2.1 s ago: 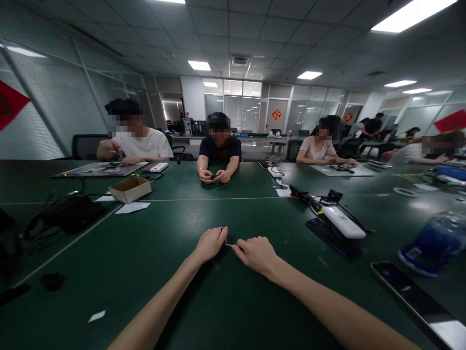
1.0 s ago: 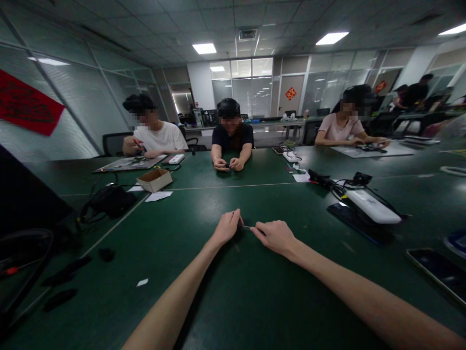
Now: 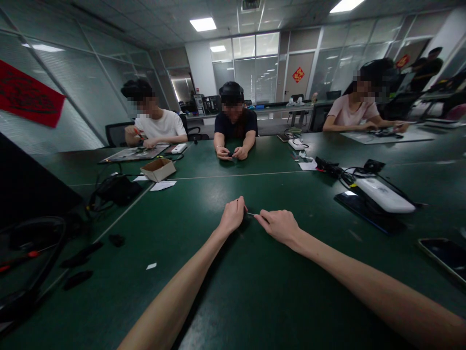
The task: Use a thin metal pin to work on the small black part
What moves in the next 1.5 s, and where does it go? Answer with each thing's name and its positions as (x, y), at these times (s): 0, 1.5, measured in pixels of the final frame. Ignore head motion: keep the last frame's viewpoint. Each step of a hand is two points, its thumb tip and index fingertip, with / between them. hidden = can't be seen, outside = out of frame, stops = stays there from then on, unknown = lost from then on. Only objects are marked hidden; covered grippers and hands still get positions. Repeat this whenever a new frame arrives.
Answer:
thin metal pin: (251, 214) (288, 186)
left hand: (242, 197)/(247, 212) (232, 199)/(235, 203)
right hand: (258, 217)/(263, 220) (293, 191)/(292, 199)

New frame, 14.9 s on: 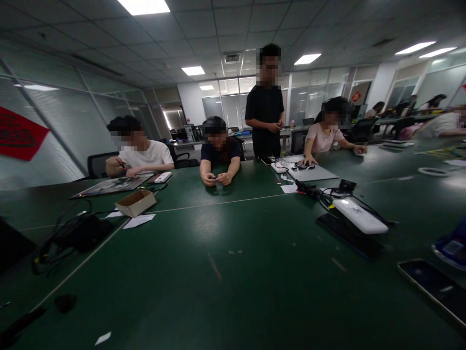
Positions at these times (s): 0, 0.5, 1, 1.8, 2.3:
thin metal pin: hidden hidden (181, 243) (227, 244) (225, 254)
small black part: hidden hidden (154, 287) (213, 246) (216, 253)

